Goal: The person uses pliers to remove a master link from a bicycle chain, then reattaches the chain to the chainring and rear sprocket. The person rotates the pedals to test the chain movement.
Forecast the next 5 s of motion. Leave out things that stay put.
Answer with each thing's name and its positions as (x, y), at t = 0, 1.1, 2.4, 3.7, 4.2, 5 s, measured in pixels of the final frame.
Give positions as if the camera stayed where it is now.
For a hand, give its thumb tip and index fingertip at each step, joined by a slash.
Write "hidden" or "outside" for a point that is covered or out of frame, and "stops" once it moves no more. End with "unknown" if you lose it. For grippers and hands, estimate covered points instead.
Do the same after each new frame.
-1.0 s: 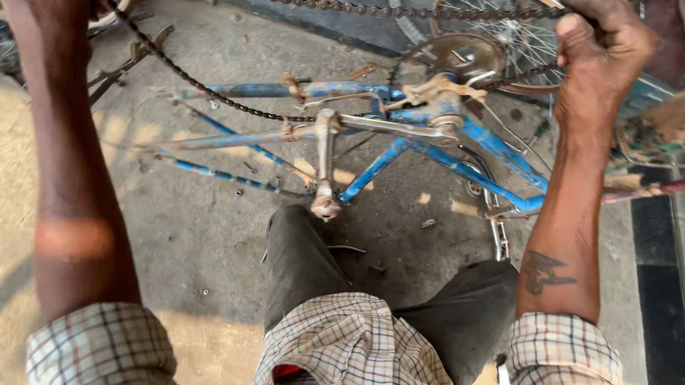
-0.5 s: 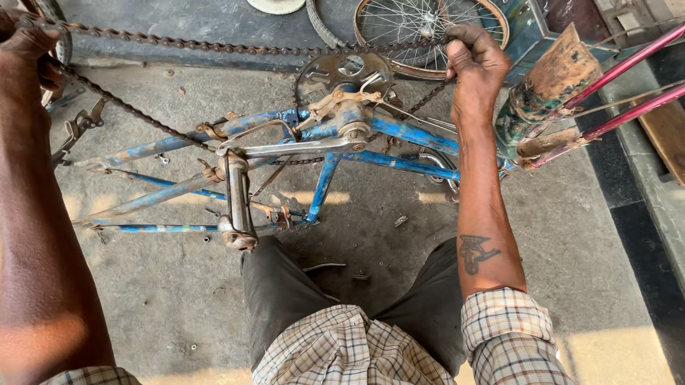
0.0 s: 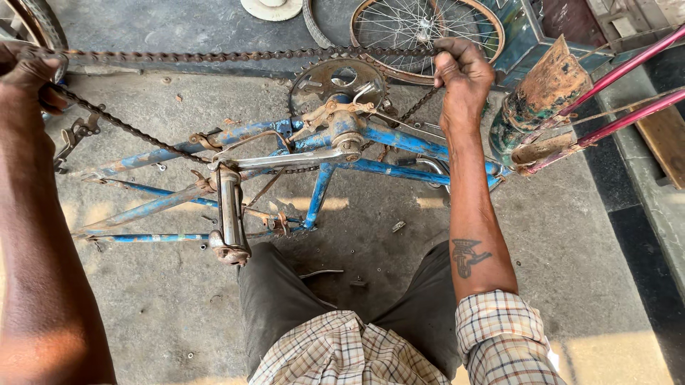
rusty bicycle chain: (252, 56) (248, 82) (217, 109) (227, 102) (227, 103) (222, 106)
left hand: (56, 56)/(50, 62) (105, 142)/(93, 149) (59, 168)/(45, 165) (70, 176)/(65, 167) (76, 175)/(71, 167) (74, 171)/(71, 165)
right hand: (437, 54)/(440, 46) (378, 114)/(373, 102) (385, 114)/(381, 98) (380, 92)/(382, 78) (383, 90)/(384, 64) (384, 95)/(383, 79)

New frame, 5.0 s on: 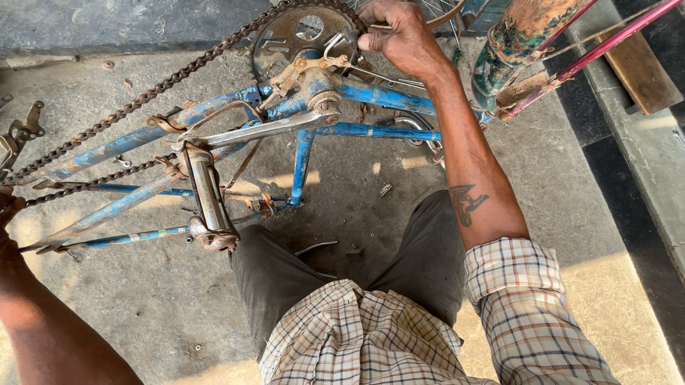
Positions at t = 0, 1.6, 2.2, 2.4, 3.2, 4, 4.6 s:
rusty bicycle chain: (177, 78) hidden (186, 93) (188, 92) (182, 95) (117, 163) (134, 175)
right hand: (358, 44)/(355, 26) (403, 122)/(407, 109) (391, 148)/(392, 135) (387, 149)/(387, 138) (343, 138)/(343, 123) (341, 160)/(338, 144) (332, 167)/(332, 156)

